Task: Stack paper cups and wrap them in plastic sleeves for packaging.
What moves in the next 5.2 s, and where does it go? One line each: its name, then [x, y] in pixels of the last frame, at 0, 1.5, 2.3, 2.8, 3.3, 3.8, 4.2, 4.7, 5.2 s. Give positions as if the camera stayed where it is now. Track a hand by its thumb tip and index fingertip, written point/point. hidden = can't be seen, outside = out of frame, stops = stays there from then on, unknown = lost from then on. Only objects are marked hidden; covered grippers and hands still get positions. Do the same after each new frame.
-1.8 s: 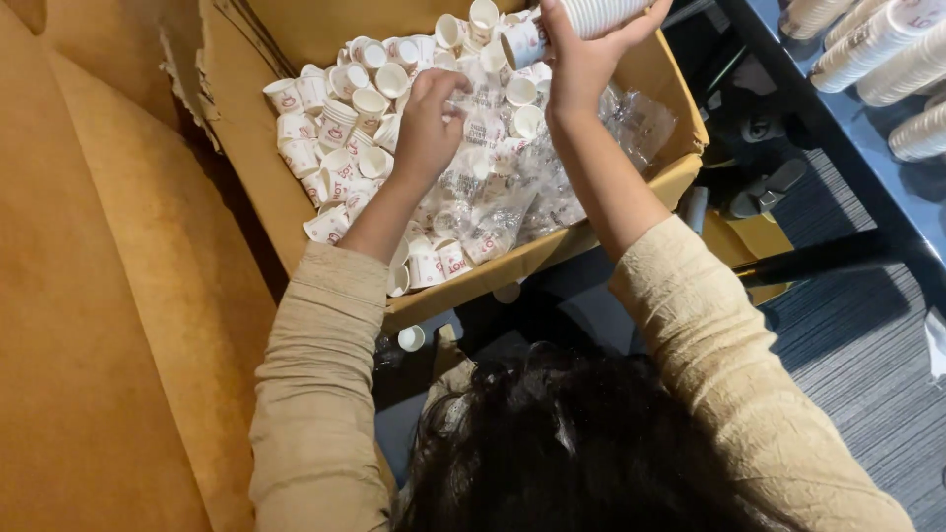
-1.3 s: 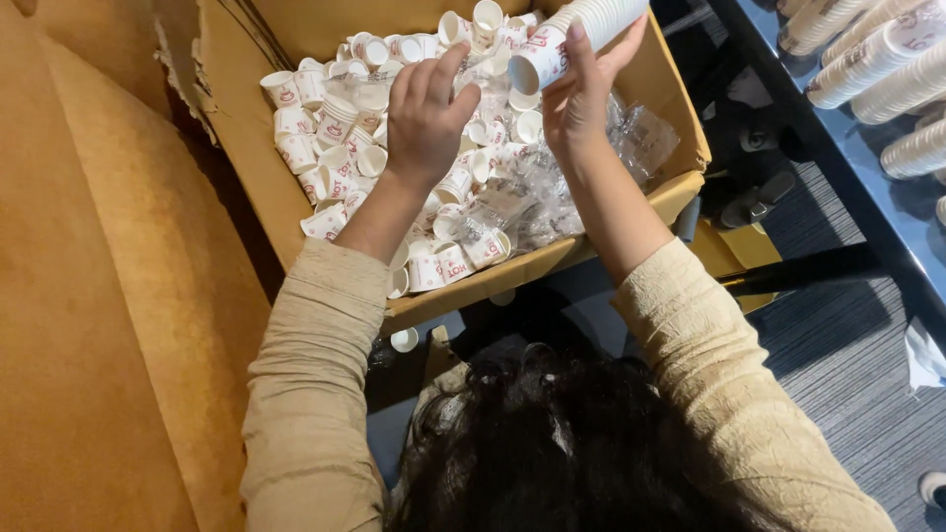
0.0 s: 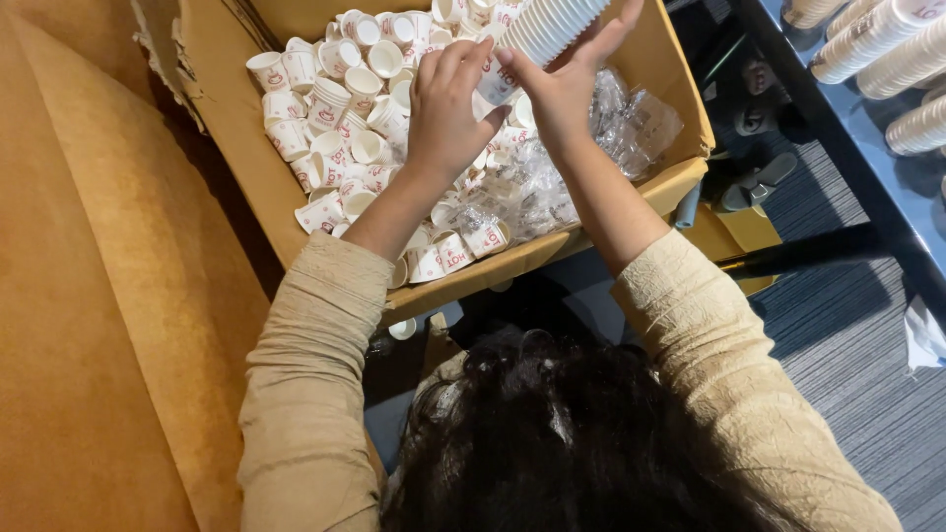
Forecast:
stack of white paper cups: [544, 33] [465, 60] [465, 103] [479, 107] [490, 76] [483, 71] [477, 100] [462, 111] [458, 126]
clear plastic sleeve: [495, 92] [465, 80] [465, 109] [479, 110] [490, 76] [482, 78] [476, 103] [462, 115] [458, 129]
left hand: [501, 115]/[492, 40] [475, 83]/[453, 17] [459, 71]/[463, 35] [454, 62]/[446, 61] [449, 46]/[436, 21] [497, 119]/[467, 20] [476, 104]/[465, 33] [442, 61]/[444, 35] [446, 47]/[439, 46]
right hand: [502, 52]/outside [475, 88]/[474, 57] [487, 115]/[453, 64] [482, 100]/[482, 90] [504, 58]/[512, 53] [502, 79]/[509, 72] [492, 95]/[481, 61] [472, 105]/[465, 94] [456, 122]/[459, 114]

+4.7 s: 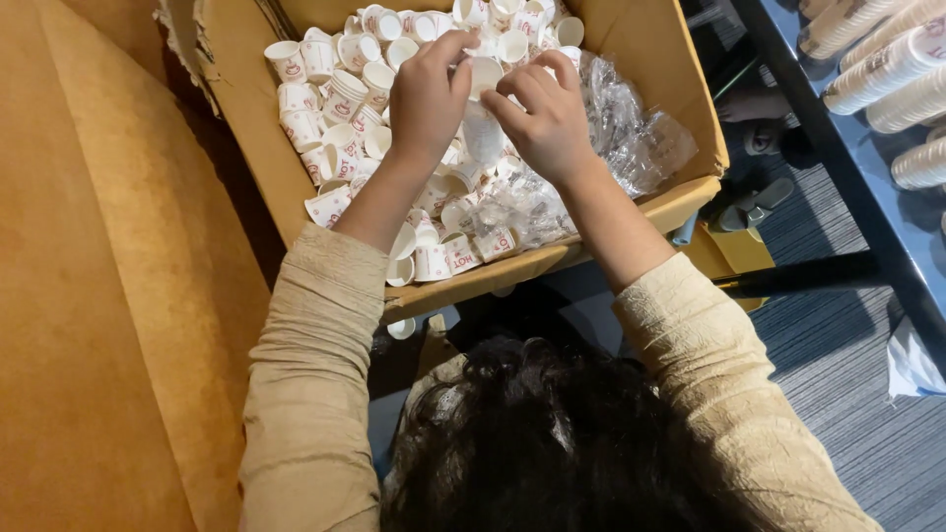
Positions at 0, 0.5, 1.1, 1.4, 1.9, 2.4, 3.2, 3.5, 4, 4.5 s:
stack of white paper cups: [482, 111] [477, 125] [493, 134] [500, 140] [499, 136] [493, 148] [475, 167] [491, 114] stops
clear plastic sleeve: [482, 115] [477, 128] [493, 134] [500, 137] [499, 134] [493, 145] [475, 167] [491, 111] [495, 107] [496, 98]
left hand: [466, 59]/[471, 34] [472, 46]/[465, 45] [469, 49]/[464, 17] [495, 100]/[503, 85] [501, 102]/[506, 76] [508, 111]/[495, 90] [513, 98]/[521, 84] [460, 29]/[449, 24] [494, 143]/[495, 88] [506, 133]/[492, 71]
right hand: [493, 106]/[488, 95] [476, 121]/[480, 113] [494, 102]/[508, 91] [513, 95]/[527, 83] [518, 98]/[526, 86] [507, 125]/[495, 67] [496, 182]/[486, 166] [500, 108]/[507, 95] [484, 134]/[500, 135] [559, 66]/[573, 66]

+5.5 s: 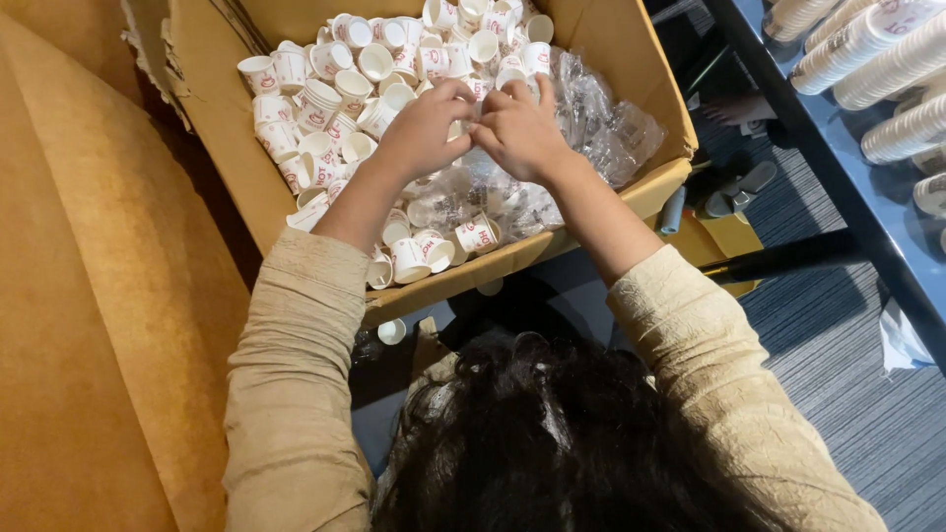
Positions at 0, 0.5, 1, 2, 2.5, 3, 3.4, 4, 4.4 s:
stack of white paper cups: [467, 136] [456, 141] [491, 114] [469, 40] [818, 85] outside outside outside outside
clear plastic sleeve: [467, 133] [456, 137] [491, 111] [469, 40] [818, 85] outside outside outside outside
left hand: [473, 138]/[468, 121] [456, 138]/[444, 106] [453, 112]/[436, 95] [390, 7]/outside [761, 119]/[783, 38] [890, 227]/[931, 167] outside outside [881, 166]/[895, 152]
right hand: [476, 130]/[483, 135] [463, 155]/[461, 130] [490, 104]/[501, 104] [520, 73]/outside [726, 137]/[784, 99] [879, 231]/outside outside outside [897, 195]/[913, 165]

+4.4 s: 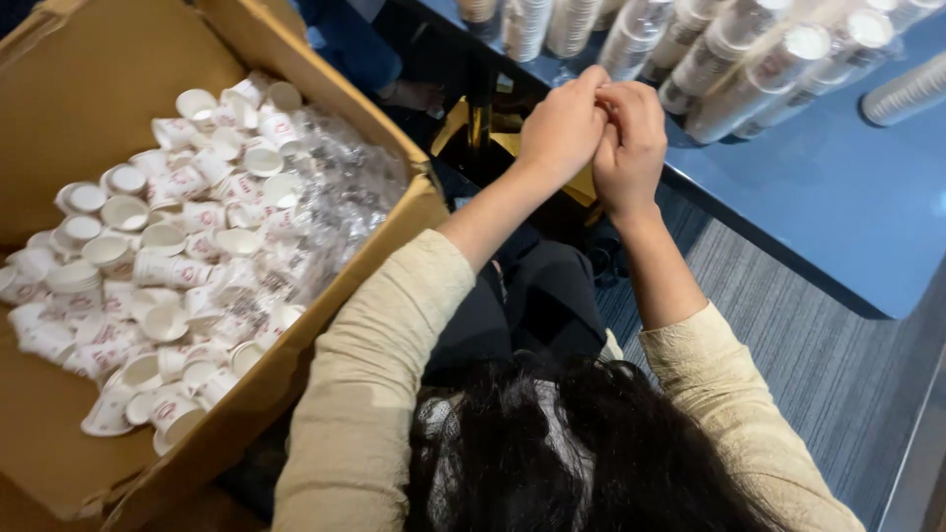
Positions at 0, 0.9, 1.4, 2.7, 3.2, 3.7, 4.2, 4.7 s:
stack of white paper cups: hidden hidden hidden [249, 255] [262, 235] [256, 235] [241, 228] [221, 235]
left hand: [598, 102]/[602, 88] [265, 270]/[267, 266] [263, 282]/[259, 265] [230, 251]/[225, 236] [228, 282]/[230, 279] [254, 241]/[241, 218] [269, 246]/[216, 200] [234, 255]/[185, 212]
right hand: [611, 119]/[603, 95] [286, 261]/[260, 243] [296, 287]/[260, 250] [247, 275]/[227, 224] [264, 255]/[248, 214] [270, 269]/[226, 195] [257, 221]/[239, 208] [290, 259]/[258, 253]

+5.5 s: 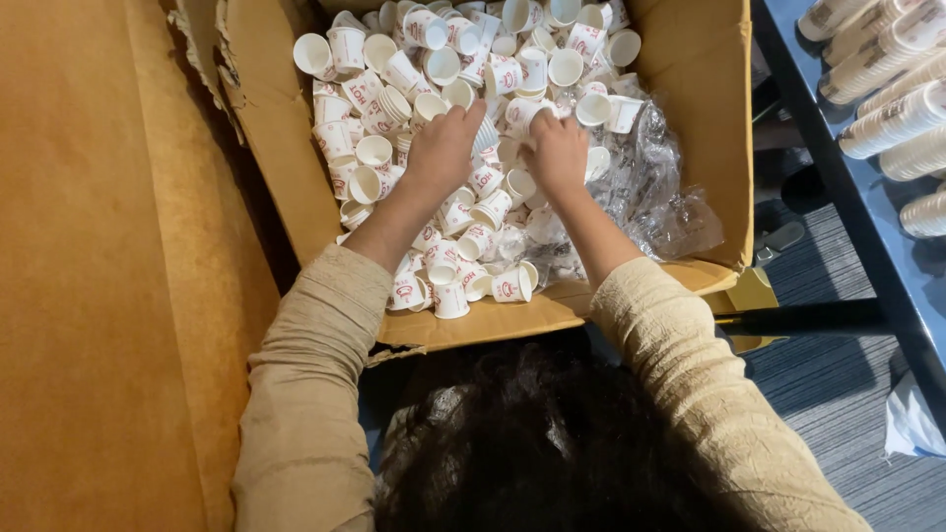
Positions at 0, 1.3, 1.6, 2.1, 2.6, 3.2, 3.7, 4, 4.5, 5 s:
stack of white paper cups: [480, 136] [525, 129] [511, 151] [491, 121] [511, 146] [473, 152] [468, 147] [489, 137] [471, 123] [481, 150]
left hand: [461, 151]/[480, 106] [494, 167]/[538, 98] [483, 170]/[544, 131] [473, 142]/[502, 95] [500, 176]/[533, 97] [478, 121]/[498, 109] [475, 120]/[485, 98] [509, 138]/[503, 69] [482, 104]/[494, 70] [497, 131]/[516, 80]
right hand: [525, 148]/[532, 132] [542, 114]/[532, 106] [526, 132]/[517, 122] [507, 160]/[515, 155] [584, 90]/[549, 66] [520, 150]/[524, 121] [550, 78]/[520, 86] [558, 92]/[545, 122] [491, 171]/[493, 159] [525, 105]/[512, 121]

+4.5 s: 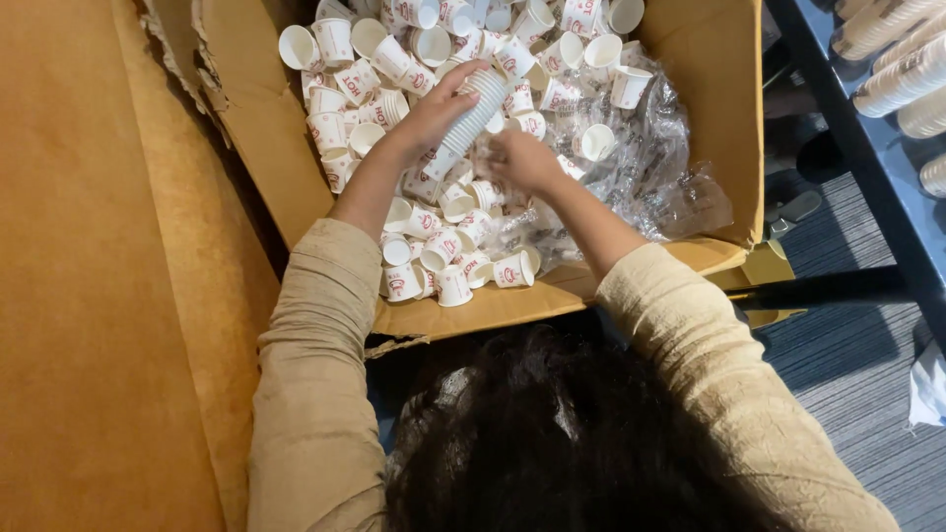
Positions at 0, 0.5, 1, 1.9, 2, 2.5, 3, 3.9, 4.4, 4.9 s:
stack of white paper cups: [467, 118] [477, 145] [460, 112] [486, 128] [484, 131] [486, 133] [486, 138] [648, 45] [637, 57] [616, 49]
clear plastic sleeve: hidden hidden hidden hidden hidden hidden hidden [581, 120] [551, 96] [483, 56]
left hand: [476, 99]/[488, 64] [493, 125]/[509, 73] [451, 60]/[483, 42] [472, 81]/[513, 59] [473, 83]/[513, 63] [475, 99]/[511, 72] [487, 98]/[509, 76] [562, 100]/[572, 76] [541, 53]/[538, 47] [435, 32]/[418, 23]
right hand: [490, 166]/[492, 154] [520, 97]/[508, 114] [473, 181]/[478, 163] [519, 169]/[516, 121] [520, 166]/[515, 130] [542, 98]/[551, 60] [508, 107]/[510, 80] [612, 88]/outside [597, 101]/[698, 12] [586, 65]/[687, 35]

